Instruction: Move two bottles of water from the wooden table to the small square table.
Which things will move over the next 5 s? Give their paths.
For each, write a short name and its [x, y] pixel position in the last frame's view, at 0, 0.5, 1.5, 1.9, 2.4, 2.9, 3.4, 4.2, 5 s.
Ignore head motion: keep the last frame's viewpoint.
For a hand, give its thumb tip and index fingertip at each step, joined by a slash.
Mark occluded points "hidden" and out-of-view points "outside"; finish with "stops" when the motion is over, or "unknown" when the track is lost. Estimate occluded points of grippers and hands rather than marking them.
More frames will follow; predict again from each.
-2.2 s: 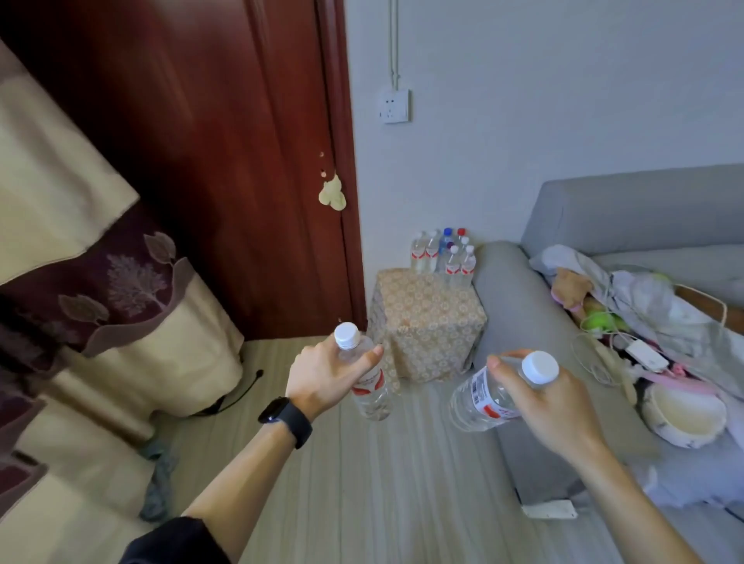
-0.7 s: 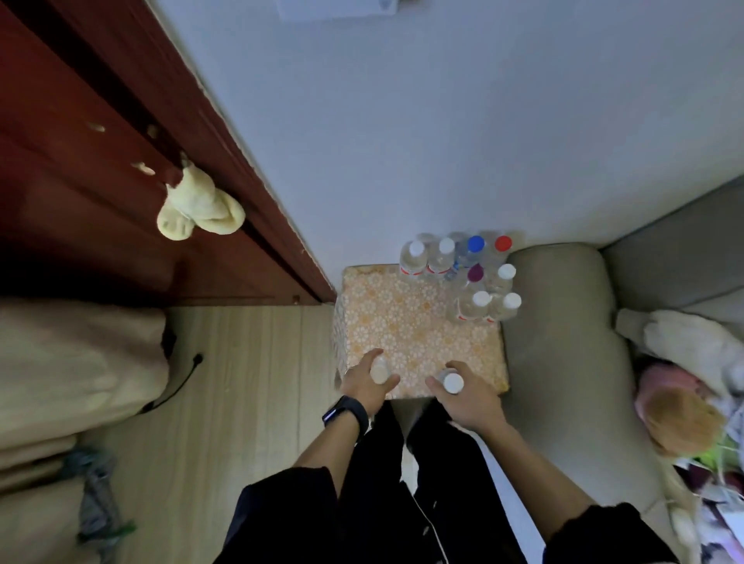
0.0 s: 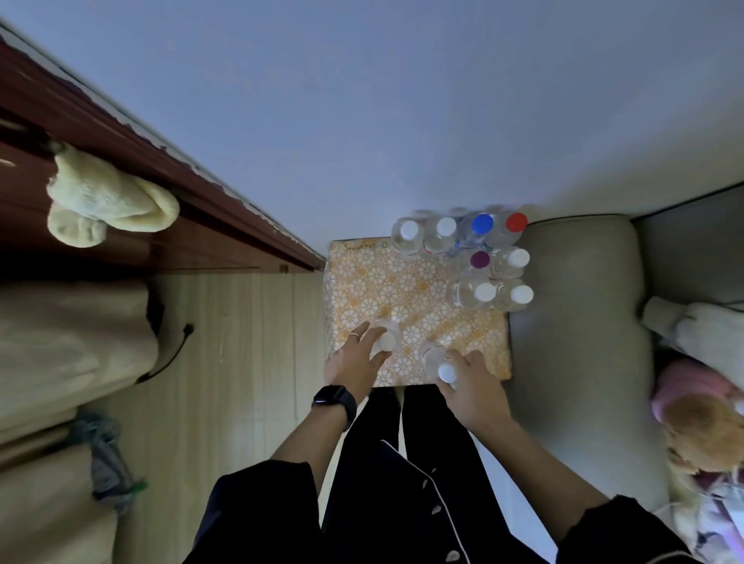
small clear water bottle with white cap: [384, 337] [411, 288] [417, 270] hidden hidden hidden hidden hidden hidden
small clear water bottle with white cap: [438, 364] [444, 285] [454, 265] hidden hidden hidden hidden hidden hidden
left hand: [388, 347]/[383, 326] [408, 294]/[405, 277] [410, 289]/[402, 267] [267, 443]/[238, 417] outside unknown
right hand: [437, 378]/[444, 358] [444, 290]/[457, 278] [452, 307]/[450, 283] [364, 401]/[344, 383] outside unknown

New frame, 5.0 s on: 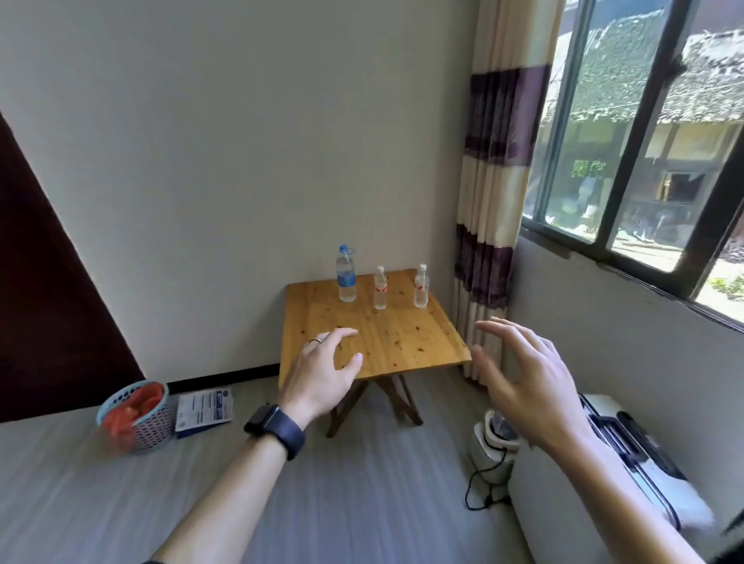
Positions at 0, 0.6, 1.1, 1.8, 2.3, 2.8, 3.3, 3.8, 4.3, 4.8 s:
small clear water bottle with white cap: [380, 288] [380, 288] [380, 288] [380, 287] [379, 292] [373, 320] [375, 323] [376, 319] [448, 309] [536, 419]
small clear water bottle with white cap: [421, 286] [421, 286] [421, 286] [420, 285] [413, 287] [393, 317] [394, 322] [403, 320] [475, 330] [532, 473]
left hand: [360, 354]/[358, 332] [363, 298]/[360, 289] [376, 291]/[374, 287] [385, 268]/[375, 263] [382, 274]/[380, 273] [378, 297]/[375, 295] [382, 300]/[376, 295] [384, 298]/[379, 297] [448, 282]/[452, 285] [527, 371]/[540, 386]
right hand: [475, 352]/[476, 326] [426, 285]/[427, 277] [418, 288]/[420, 285] [413, 265]/[422, 263] [408, 270]/[413, 267] [389, 296]/[391, 293] [382, 303]/[387, 298] [392, 301]/[400, 294] [456, 298]/[472, 295] [500, 397]/[531, 412]

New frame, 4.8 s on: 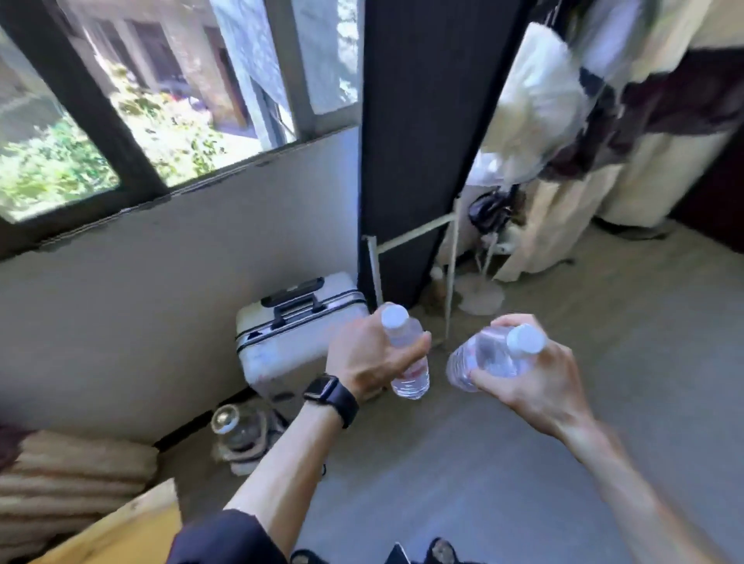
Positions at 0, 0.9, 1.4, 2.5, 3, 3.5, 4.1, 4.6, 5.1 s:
small clear water bottle with white cap: [405, 352] outside outside outside outside outside outside outside outside
small clear water bottle with white cap: [493, 356] outside outside outside outside outside outside outside outside
left hand: [428, 336]/[404, 331] outside outside outside outside outside outside outside outside
right hand: [468, 378]/[492, 336] outside outside outside outside outside outside outside outside

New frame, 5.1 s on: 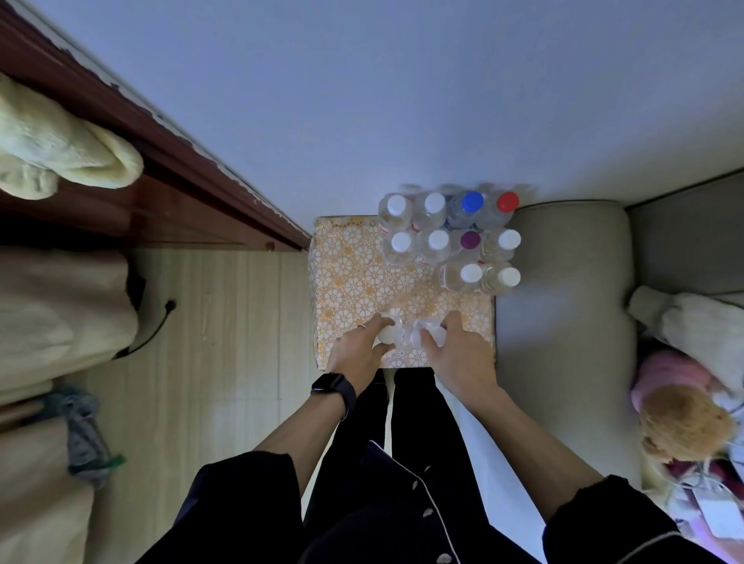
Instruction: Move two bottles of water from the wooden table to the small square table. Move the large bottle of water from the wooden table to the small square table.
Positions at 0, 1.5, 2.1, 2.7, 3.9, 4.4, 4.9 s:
small clear water bottle with white cap: [392, 333] [400, 277] [395, 330] hidden hidden hidden hidden
small clear water bottle with white cap: [428, 335] [431, 277] [440, 326] hidden hidden hidden hidden
left hand: [392, 340]/[392, 323] [401, 294]/[394, 257] [344, 328]/[332, 283] outside unknown
right hand: [425, 330]/[444, 330] [431, 302]/[442, 268] [417, 367]/[405, 344] outside unknown

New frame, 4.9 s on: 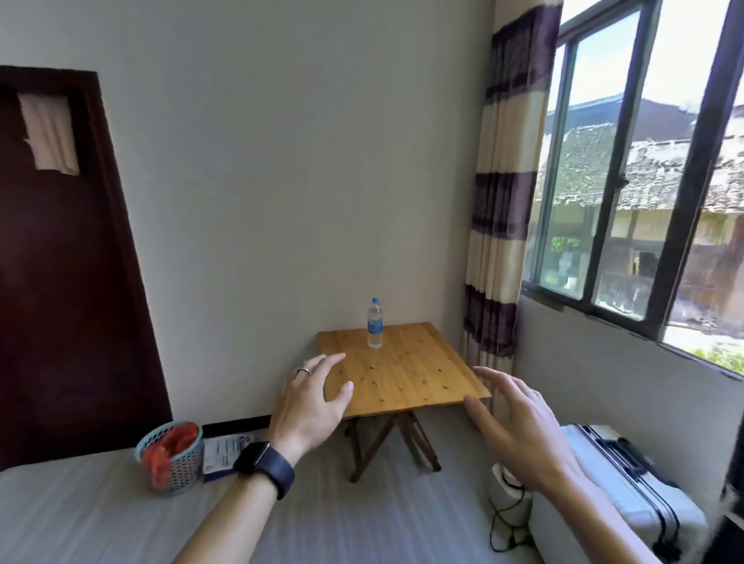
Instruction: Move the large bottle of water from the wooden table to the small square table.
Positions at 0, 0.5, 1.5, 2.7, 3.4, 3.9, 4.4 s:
large water bottle with blue cap and handle: [374, 323] [374, 323] [374, 323] [380, 321] [364, 328] [376, 322] [386, 303]
left hand: [349, 384]/[344, 355] [328, 359]/[325, 349] [275, 328]/[276, 325] [381, 304]/[381, 303] [367, 302]/[366, 309] [376, 293]/[377, 295] [376, 273]/[384, 271]
right hand: [468, 398]/[472, 367] [401, 348]/[408, 335] [324, 315]/[332, 313] [362, 315]/[378, 317] [359, 323]/[374, 317] [365, 315]/[380, 314] [370, 301]/[379, 295]

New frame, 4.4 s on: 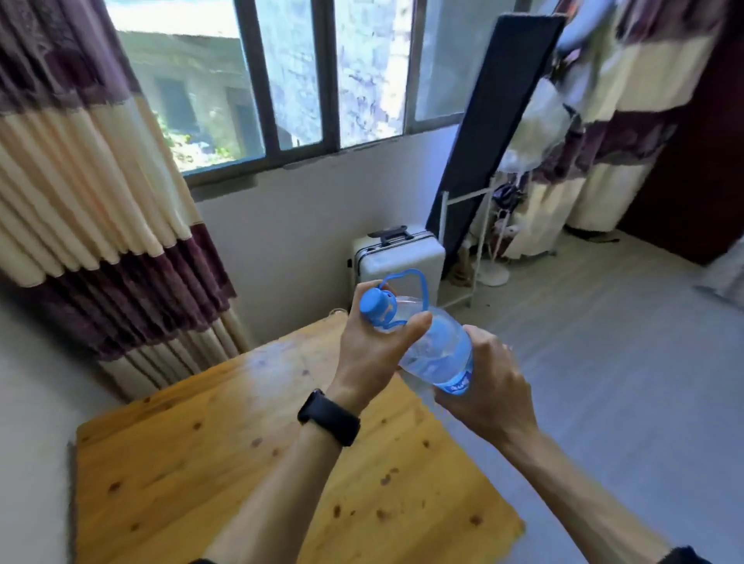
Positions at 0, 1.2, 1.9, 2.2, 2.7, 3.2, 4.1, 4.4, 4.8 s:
large water bottle with blue cap and handle: [424, 341] outside outside outside outside outside outside outside outside
left hand: [427, 316]/[396, 298] outside outside outside outside outside outside outside outside
right hand: [435, 387]/[460, 332] outside outside outside outside outside outside outside outside

